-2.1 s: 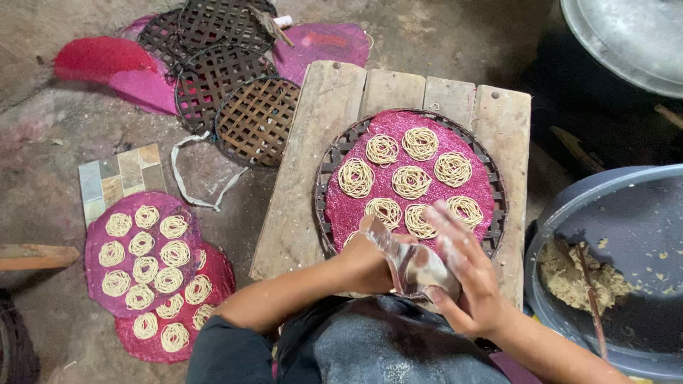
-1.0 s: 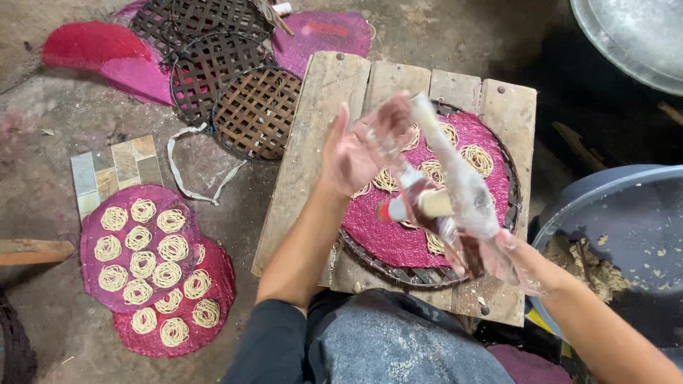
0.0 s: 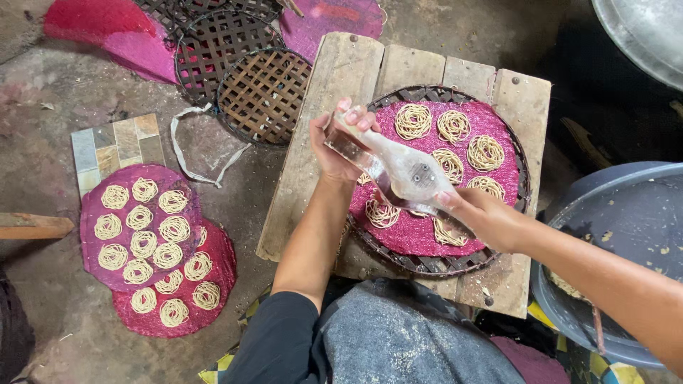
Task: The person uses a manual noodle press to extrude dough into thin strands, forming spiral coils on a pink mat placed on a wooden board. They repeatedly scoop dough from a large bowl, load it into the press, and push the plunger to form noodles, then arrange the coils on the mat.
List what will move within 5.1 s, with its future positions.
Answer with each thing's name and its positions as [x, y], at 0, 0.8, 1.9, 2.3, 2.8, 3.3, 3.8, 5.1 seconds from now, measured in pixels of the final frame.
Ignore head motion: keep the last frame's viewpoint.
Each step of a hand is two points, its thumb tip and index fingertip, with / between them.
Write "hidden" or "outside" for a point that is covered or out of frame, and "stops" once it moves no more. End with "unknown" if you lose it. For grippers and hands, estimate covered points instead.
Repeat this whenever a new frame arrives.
wooden noodle press: [413, 179] [423, 180] [298, 171] [310, 179] [272, 174] [316, 188] [381, 163] [434, 176]
light pink round mat: [528, 365] [528, 365] [528, 365] outside [666, 372] [485, 141] [416, 135] [431, 173]
left hand: [326, 114]/[340, 114] [365, 162]/[373, 162] [331, 207]/[336, 195] [344, 214]/[347, 204] [327, 193]/[322, 181] [340, 207]/[333, 193] [387, 190]/[363, 159] [416, 209]/[416, 136]
right hand: [443, 197]/[449, 197] [453, 197]/[450, 185] [510, 362]/[524, 362] [442, 349]/[466, 359] outside [442, 192]/[438, 170] [492, 201]/[483, 190] [482, 201]/[456, 200]

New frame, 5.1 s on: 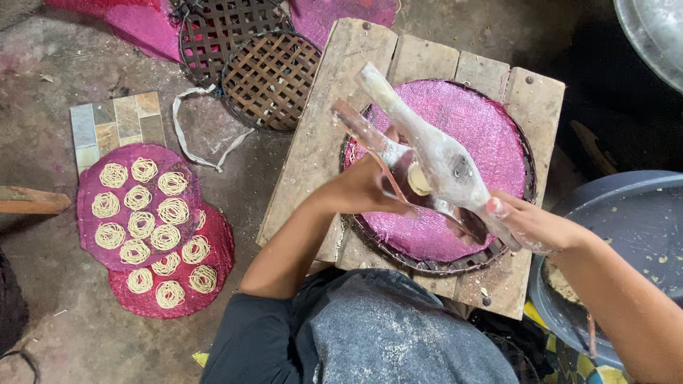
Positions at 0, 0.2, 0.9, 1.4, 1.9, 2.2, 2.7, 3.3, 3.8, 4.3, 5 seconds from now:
wooden noodle press: [440, 173] [432, 190] [423, 155] [422, 148] [421, 148] [443, 141] [416, 119] [411, 119] [429, 106] [444, 95] [426, 92]
left hand: [422, 205]/[426, 131] [312, 113]/[361, 104] [318, 87]/[344, 100] [317, 82]/[345, 92] [367, 134]/[385, 154] [354, 169]/[365, 151] [314, 44]/[344, 65] [316, 49]/[344, 68] [361, 64]/[397, 86] [373, 132]/[379, 106] [368, 16]/[372, 42]
right hand: [486, 201]/[459, 199] [480, 199]/[470, 217] [451, 168]/[453, 182] [449, 161]/[453, 179] [448, 166]/[449, 158] [470, 160]/[455, 171] [444, 133]/[442, 144] [439, 126]/[437, 144] [454, 116]/[455, 116] [468, 111]/[458, 110] [452, 101]/[455, 106]

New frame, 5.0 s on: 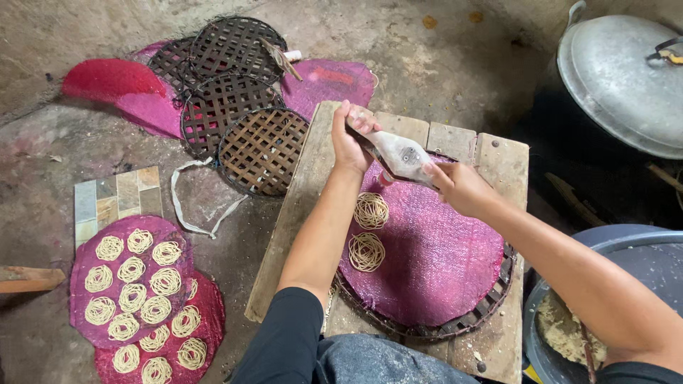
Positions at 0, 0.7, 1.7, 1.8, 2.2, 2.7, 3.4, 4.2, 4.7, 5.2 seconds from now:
wooden noodle press: [403, 158] [421, 145] [449, 150] [433, 176] [404, 373] [446, 297] [500, 266] [533, 241] [553, 274] [567, 265]
wooden dough spatula: [588, 352] [588, 352] [588, 352] [588, 352] [588, 352] [588, 352] [587, 346] [582, 365] [606, 322] [609, 303]
left hand: [345, 99]/[350, 119] [358, 92]/[363, 110] [399, 177]/[411, 129] [426, 199]/[440, 181] [398, 360]/[406, 345] [387, 289]/[403, 288] [474, 288]/[483, 288] [515, 268]/[522, 260] [523, 297]/[569, 236] [538, 292]/[576, 225]
right hand: [428, 165]/[434, 167] [442, 150]/[447, 153] [467, 175]/[454, 176] [456, 206]/[456, 190] outside/[467, 351] [573, 381]/[597, 361] [577, 381]/[577, 370] [573, 365]/[566, 338] [594, 354]/[606, 336] [606, 346]/[615, 315]

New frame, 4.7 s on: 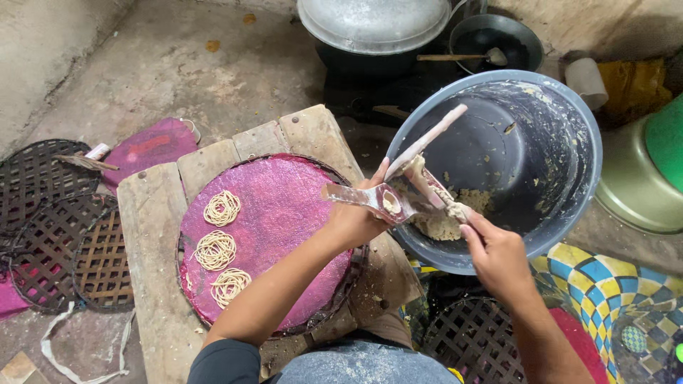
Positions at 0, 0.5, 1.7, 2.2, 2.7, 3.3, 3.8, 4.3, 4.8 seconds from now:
wooden noodle press: [397, 192] [401, 178] [417, 154] [376, 144] [355, 172] [422, 157] [338, 164] [306, 219] [242, 207]
wooden dough spatula: [448, 201] [433, 189] [449, 217] [435, 205] [461, 209] [429, 222] [442, 205] [326, 224] [244, 243]
left hand: [394, 224]/[384, 156] [400, 212]/[383, 145] [421, 183]/[414, 162] [386, 171]/[384, 169] [361, 202]/[360, 189] [426, 186]/[422, 171] [347, 183]/[339, 166] [327, 238]/[313, 199] [261, 226]/[229, 200]
right hand: [464, 227]/[464, 207] [461, 218]/[450, 192] [449, 235]/[447, 232] [453, 223]/[448, 206] [468, 219]/[467, 206] [426, 222]/[424, 212] [483, 224]/[467, 210] [337, 228]/[325, 212] [300, 248]/[275, 228]

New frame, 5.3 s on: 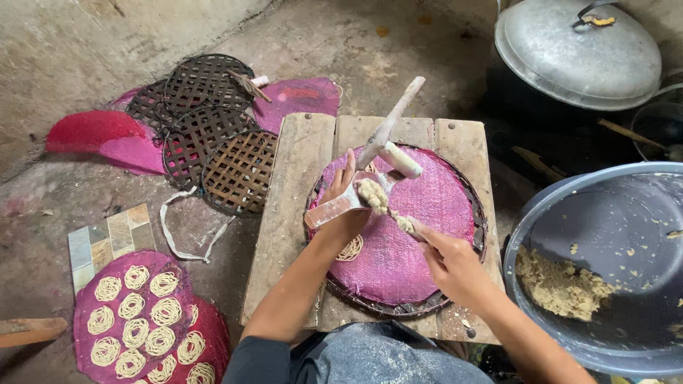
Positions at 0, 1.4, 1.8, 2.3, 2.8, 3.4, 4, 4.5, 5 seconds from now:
wooden noodle press: [374, 179] [347, 190] [409, 224] [419, 268] [398, 281] [492, 238] [420, 243] [408, 220] [410, 218]
light pink round mat: [394, 226] [394, 226] [394, 226] [394, 226] [394, 226] [392, 222] [406, 206] stops
round woven bamboo tray: [396, 231] [396, 231] [396, 231] [396, 231] [396, 231] [395, 228] [409, 213] stops
wooden dough spatula: [403, 221] [531, 213] [542, 286] stops
left hand: [377, 199]/[363, 164] [353, 216]/[352, 205] [406, 260]/[408, 255] [398, 279]/[402, 256] [404, 299]/[408, 279] [322, 257]/[309, 236] [335, 176]/[379, 146] [327, 166]/[339, 162] [328, 163]/[343, 160]
right hand: [423, 241]/[411, 216] [572, 256]/[571, 246] [558, 255]/[585, 223] [489, 303]/[503, 299] [414, 287]/[412, 252] [510, 308]/[491, 255] [485, 252]/[442, 289] [446, 234]/[449, 245] [444, 233]/[458, 247]

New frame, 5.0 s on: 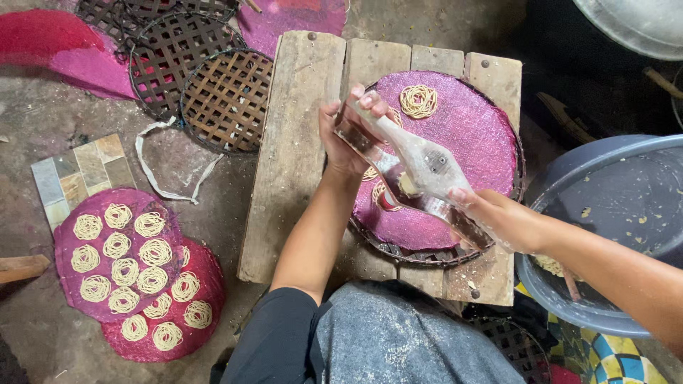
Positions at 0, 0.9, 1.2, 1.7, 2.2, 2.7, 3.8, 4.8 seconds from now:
wooden noodle press: [425, 173] [447, 150] [441, 179] [433, 139] [439, 132] [450, 116] [462, 113] [483, 93]
left hand: [337, 102]/[354, 100] [370, 183]/[374, 147] [343, 99]/[397, 84] [342, 68]/[366, 76] [350, 67]/[372, 72] [394, 103]/[406, 113] [387, 48]/[406, 61] [427, 69]/[447, 100]
right hand: [460, 191]/[468, 203] [478, 177]/[467, 180] [489, 187]/[463, 197] [465, 143]/[470, 159] [468, 144]/[470, 175] [482, 136]/[470, 139] [488, 126]/[487, 157] [512, 111]/[495, 122]

